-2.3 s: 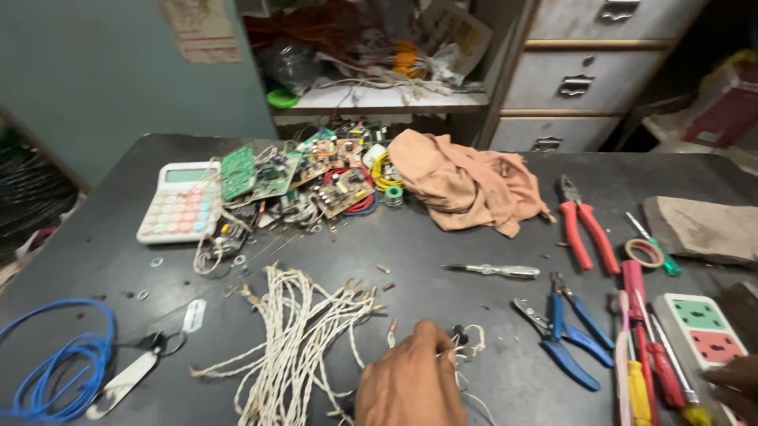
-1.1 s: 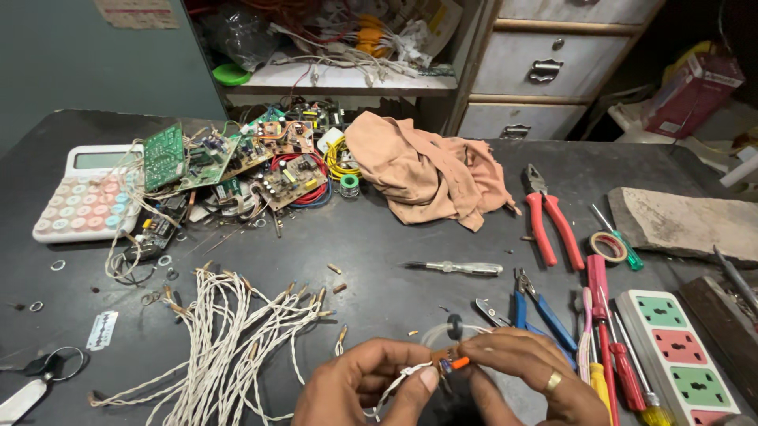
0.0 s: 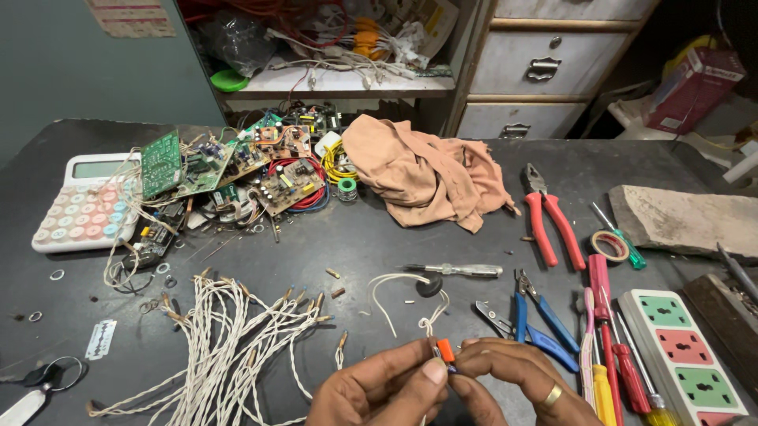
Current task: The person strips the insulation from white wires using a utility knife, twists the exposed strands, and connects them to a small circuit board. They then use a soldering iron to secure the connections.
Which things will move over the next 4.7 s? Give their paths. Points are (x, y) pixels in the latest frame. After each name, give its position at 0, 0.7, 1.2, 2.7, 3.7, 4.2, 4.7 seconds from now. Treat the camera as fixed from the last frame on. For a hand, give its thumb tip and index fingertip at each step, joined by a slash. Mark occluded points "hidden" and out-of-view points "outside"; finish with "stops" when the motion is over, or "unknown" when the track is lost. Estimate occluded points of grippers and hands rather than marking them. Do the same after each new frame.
small green circuit board with orange capacitor and attached white wires: (442, 355) (432, 346) (447, 356) (450, 356) (444, 384) (442, 379) (441, 374)
left hand: (437, 369)/(442, 349) (427, 362)/(425, 338) (440, 374)/(447, 348) (445, 384)/(452, 351) (442, 393)/(448, 356) unknown
right hand: (461, 376)/(468, 363) (465, 373)/(468, 354) (463, 382)/(467, 371) (471, 379)/(463, 369) (466, 357)/(463, 330) unknown

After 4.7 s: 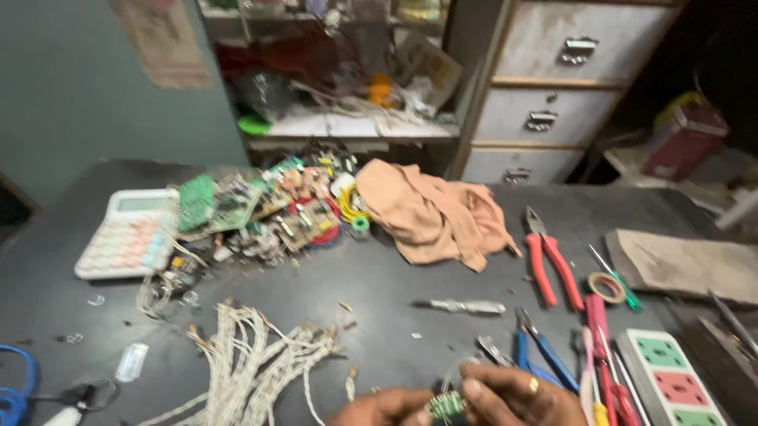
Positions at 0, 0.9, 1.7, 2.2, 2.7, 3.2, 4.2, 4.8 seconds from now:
small green circuit board with orange capacitor and attached white wires: (447, 406) (451, 401) (446, 396) outside (459, 408) (462, 402) stops
left hand: (434, 425)/(449, 406) (430, 403)/(432, 386) (422, 406)/(425, 393) (430, 425)/(422, 393) (437, 406)/(427, 371) (439, 405)/(425, 368) (443, 409)/(427, 368) (446, 411)/(430, 376)
right hand: (471, 384)/(473, 371) (485, 393)/(474, 370) (530, 367)/(522, 337) (481, 408)/(486, 382) outside/(477, 400) (492, 412)/(483, 396) stops

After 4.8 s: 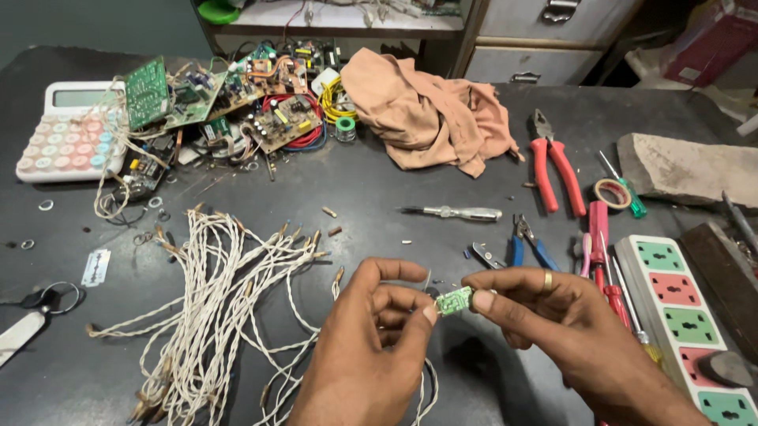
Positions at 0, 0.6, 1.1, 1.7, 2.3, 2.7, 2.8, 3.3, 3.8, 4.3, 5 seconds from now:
small green circuit board with orange capacitor and attached white wires: (454, 302) (455, 299) (469, 281) (456, 293) (464, 291) (463, 293) (462, 294) (458, 305) (455, 316) (469, 309) (466, 307)
left hand: (435, 309)/(417, 275) (434, 308)/(418, 274) (435, 360)/(427, 324) (414, 337)/(394, 272) (422, 319)/(417, 305) (422, 322)/(417, 306) (423, 321)/(419, 305) (421, 325)/(420, 310) (425, 319)/(419, 310) (434, 329)/(417, 293) (439, 330)/(434, 303)
right hand: (485, 306)/(476, 293) (486, 300)/(478, 291) (496, 286)/(492, 275) (480, 294)/(476, 287) (491, 297)/(486, 283) (491, 297)/(487, 282) (489, 299)/(485, 280) (451, 336)/(443, 309) (496, 289)/(496, 258) (481, 320)/(472, 296) (485, 318)/(481, 299)

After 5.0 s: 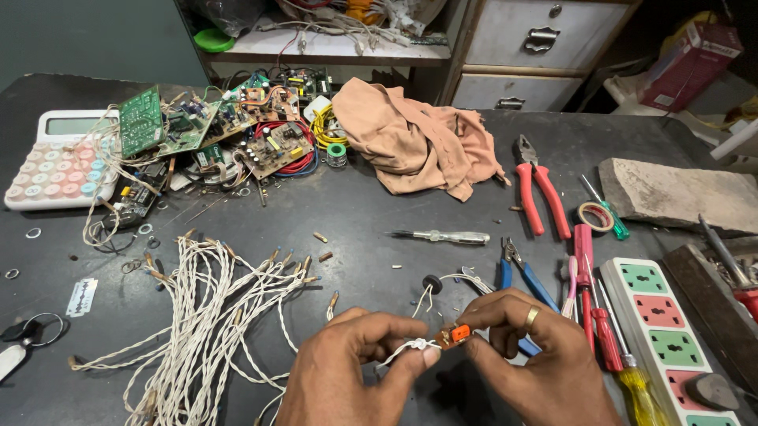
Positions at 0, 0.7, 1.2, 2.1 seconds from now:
small green circuit board with orange capacitor and attached white wires: (454, 336) (445, 341) (439, 348) (439, 351)
left hand: (427, 361)/(421, 333) (426, 348)/(424, 340) (418, 346)/(412, 350) (421, 343)/(414, 353)
right hand: (472, 347)/(468, 328) (459, 359)/(455, 331) (455, 369)/(446, 349) (456, 372)/(444, 352)

